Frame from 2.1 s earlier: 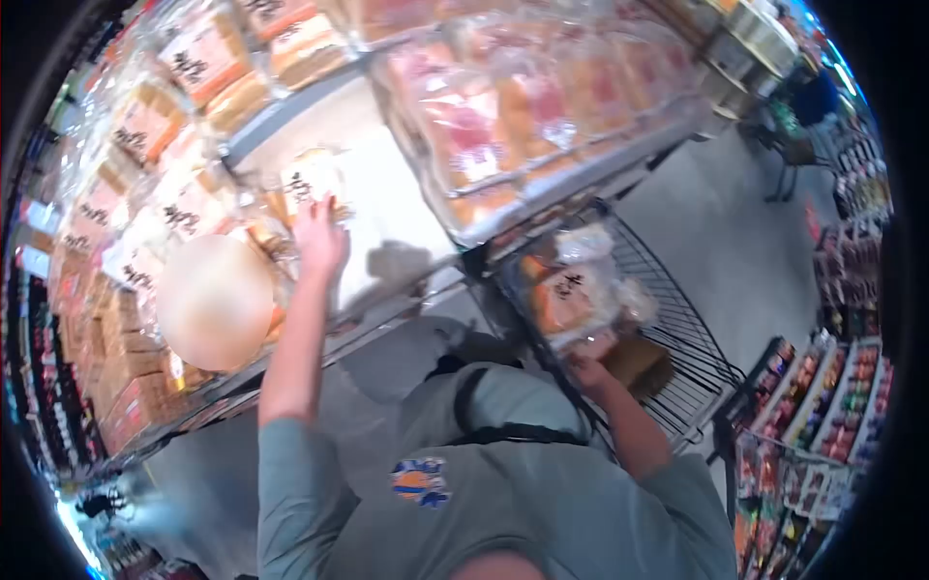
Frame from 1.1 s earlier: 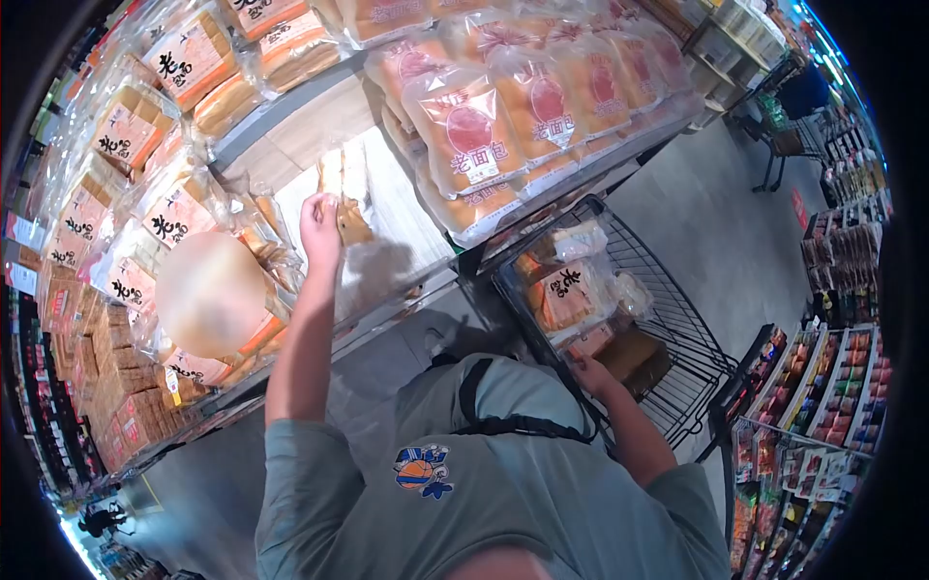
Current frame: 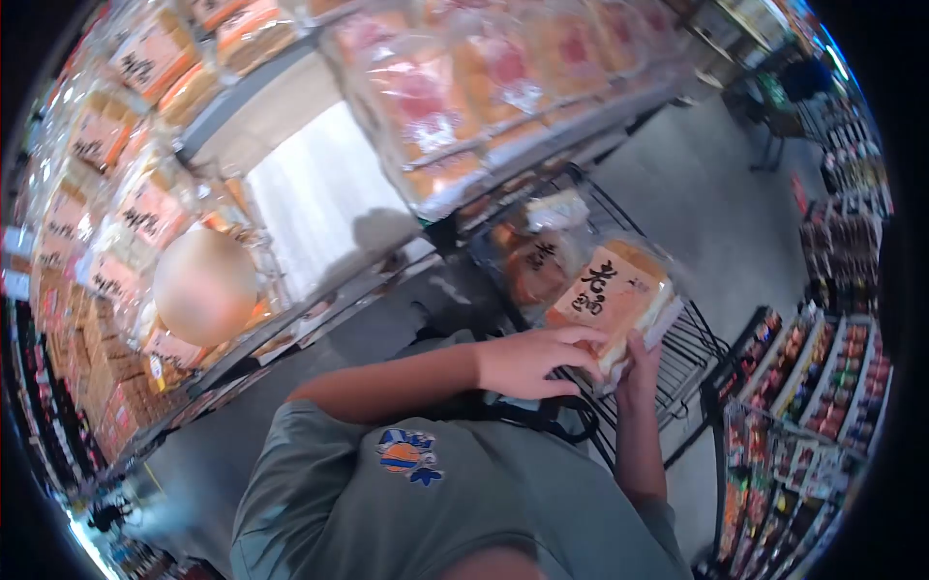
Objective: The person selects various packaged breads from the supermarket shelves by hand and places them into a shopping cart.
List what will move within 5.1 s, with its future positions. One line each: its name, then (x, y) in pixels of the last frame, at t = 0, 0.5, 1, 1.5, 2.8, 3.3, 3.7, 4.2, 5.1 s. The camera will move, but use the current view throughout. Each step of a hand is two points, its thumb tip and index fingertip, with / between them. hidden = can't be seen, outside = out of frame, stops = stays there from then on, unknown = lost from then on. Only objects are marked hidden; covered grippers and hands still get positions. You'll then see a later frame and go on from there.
bread bag with orange label: (613, 302) (600, 322) (596, 324) (605, 323) stops
left hand: (576, 391)/(594, 380) (459, 272)/(463, 263) (410, 321)/(412, 312) (350, 384)/(351, 380) (228, 327)/(232, 322) (220, 326)/(227, 323) (221, 328)/(226, 324) (243, 351)/(248, 349) (378, 363)/(378, 360)
right hand: (630, 334)/(647, 311) (622, 327)/(634, 322) (617, 329)/(645, 324) (618, 301)/(629, 284) (227, 197)/(230, 209) (263, 204)/(270, 206) (256, 196)/(254, 206) (273, 266)/(273, 268) (503, 352)/(500, 343)

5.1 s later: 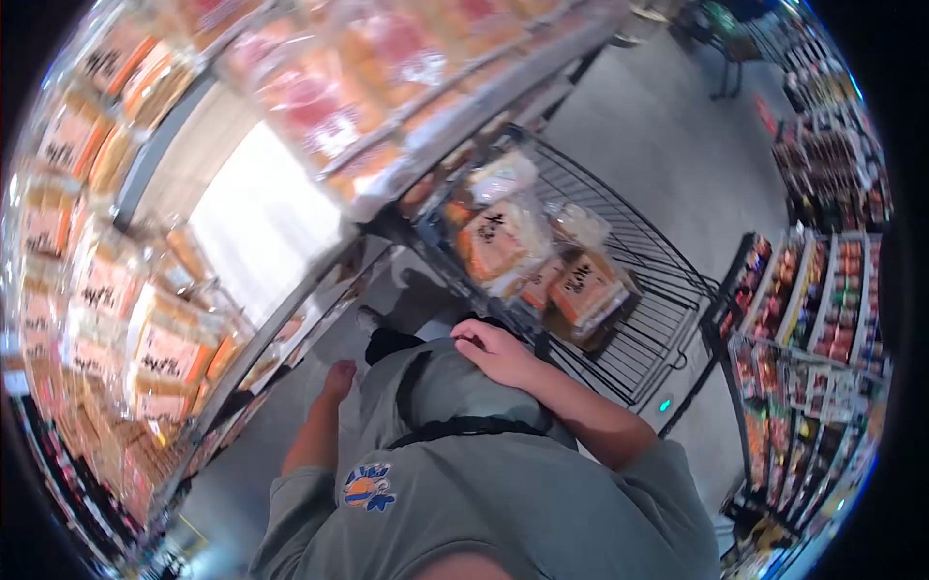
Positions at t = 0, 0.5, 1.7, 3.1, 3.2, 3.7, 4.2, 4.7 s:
bread bag with orange label: (588, 290) (589, 291) (597, 271) (253, 148) (250, 150) (240, 154) stops
bread bag with orange label: (502, 239) (502, 239) (502, 239) (502, 239) (502, 239) (502, 239) (513, 238) (378, 311)
left hand: (356, 372)/(356, 369) (381, 340)/(382, 333) (376, 346)/(370, 298) (228, 153)/(219, 172) (222, 154)/(208, 172) (265, 234)/(230, 223) (302, 312)/(287, 295) (370, 353)/(315, 277)
right hand: (459, 348)/(456, 338) (613, 306)/(626, 309) (607, 295)/(658, 267) (514, 342)/(514, 334) (519, 337)/(519, 328) (535, 273)/(561, 260) (530, 266)/(538, 257) (469, 297)/(481, 274)

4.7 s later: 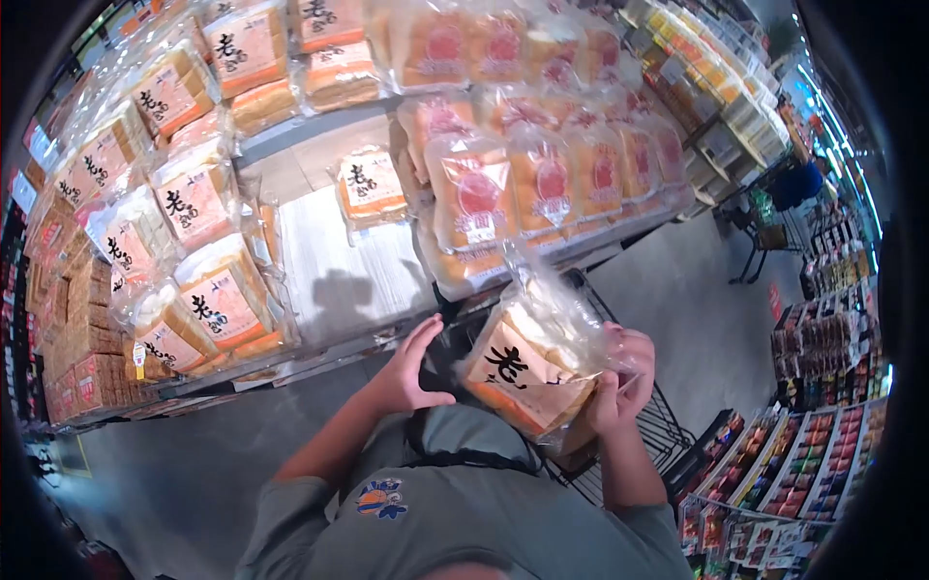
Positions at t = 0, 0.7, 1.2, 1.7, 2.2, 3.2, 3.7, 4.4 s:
bread bag with orange label: (534, 362) (303, 242) (308, 232) (305, 206) stops
bread bag with orange label: (595, 368) (595, 368) (595, 368) (595, 368) (595, 368) (594, 365) (594, 366) (626, 370)
left hand: (450, 399)/(439, 325) (293, 284)/(301, 283) (323, 259)/(335, 262) (324, 233)/(335, 234) (405, 241)/(414, 229) (366, 307)/(365, 298) (372, 311)/(373, 303) (424, 321)/(426, 313)
right hand: (594, 370)/(604, 359) (297, 228)/(302, 209) (379, 339)/(376, 326) (467, 375)/(468, 366) (549, 420)/(562, 411) (596, 384)/(611, 376) (591, 395)/(599, 388) (653, 372)/(655, 368)

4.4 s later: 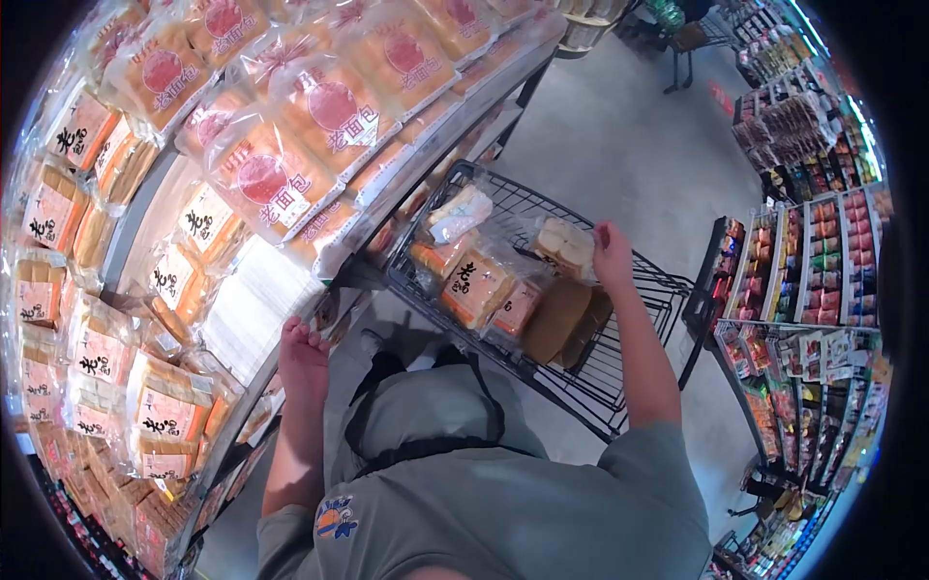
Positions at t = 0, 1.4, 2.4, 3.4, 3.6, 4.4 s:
bread bag with orange label: (568, 245) (242, 320) (263, 273) stops
bread bag with orange label: (459, 213) (459, 213) (459, 213) (459, 213) (458, 214) (477, 237)
left hand: (294, 330)/(294, 320) (194, 324)/(219, 309) (253, 273)/(227, 279) (274, 380)/(226, 383) (275, 399)/(231, 403) (244, 352)/(217, 341)
right hand: (599, 237)/(599, 231) (286, 298)/(280, 244) (549, 287)/(552, 283) (480, 235)/(506, 235) (464, 215)/(490, 218) (484, 252)/(492, 239)

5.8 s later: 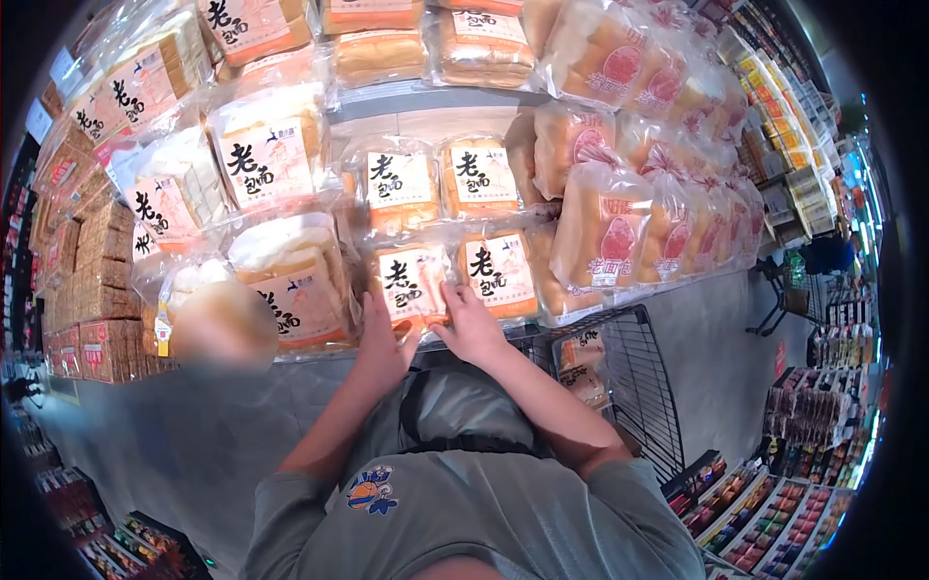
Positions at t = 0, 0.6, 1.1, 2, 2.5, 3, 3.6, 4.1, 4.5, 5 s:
bread bag with orange label: (586, 386) (586, 386) (586, 386) (575, 392) (594, 397) (637, 399) (473, 197) (515, 169) (516, 179) (516, 179)
left hand: (407, 330)/(369, 293) (453, 277)/(453, 252) (502, 257)/(500, 222) (556, 325)/(548, 287) (539, 372)/(541, 339) (591, 439)/(607, 378) (425, 206)/(431, 201) (476, 169)/(469, 166) (449, 204)/(404, 180) (476, 315)/(424, 268)
right hand: (435, 329)/(452, 283) (456, 347)/(455, 314) (573, 405)/(571, 393) (579, 390)/(596, 404) (602, 403)/(612, 405) (645, 446)/(659, 404) (589, 392)/(589, 361) (602, 424)/(596, 420) (605, 432)/(605, 435) (580, 413)/(588, 427)

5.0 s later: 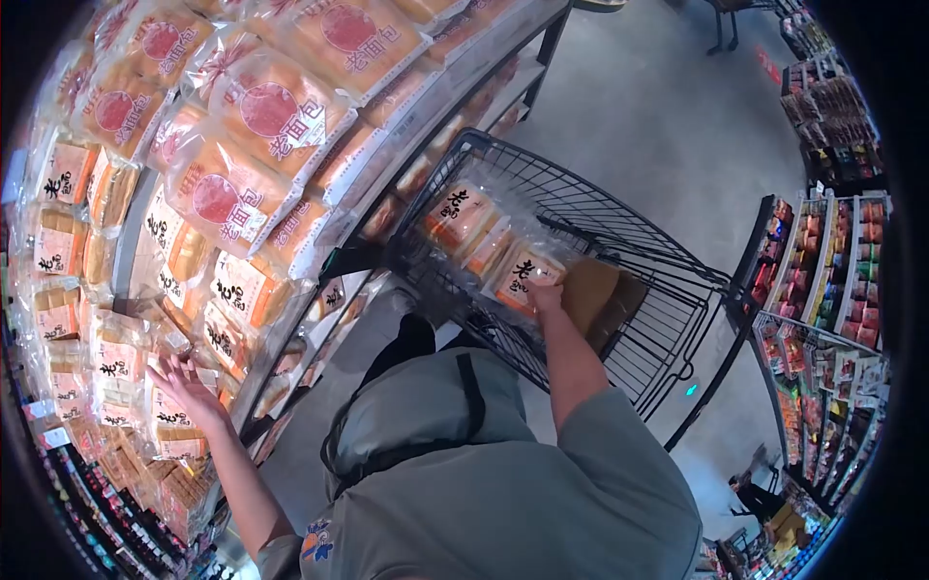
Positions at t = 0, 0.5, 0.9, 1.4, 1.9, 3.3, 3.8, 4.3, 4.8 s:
bread bag with orange label: (527, 278) (533, 274) (485, 252) (260, 310) (158, 282) (153, 307) (164, 302) stops
bread bag with orange label: (457, 213) (457, 213) (457, 213) (457, 213) (457, 213) (457, 213) (457, 213) (461, 217) (484, 233)
left hand: (169, 373)/(150, 365) (234, 350)/(196, 339) (337, 363)/(280, 301) (208, 364)/(203, 338) (120, 322)/(116, 313) (154, 286)/(122, 282) (420, 307)/(411, 272) (470, 252)/(444, 217) (469, 256)/(460, 232)
right hand: (523, 281)/(558, 283) (535, 280)/(566, 269) (496, 308)/(535, 266) (276, 451)/(236, 363) (286, 447)/(266, 398) (390, 374)/(387, 342) (498, 362)/(514, 348) (504, 365)/(514, 348) (498, 358)/(513, 331)

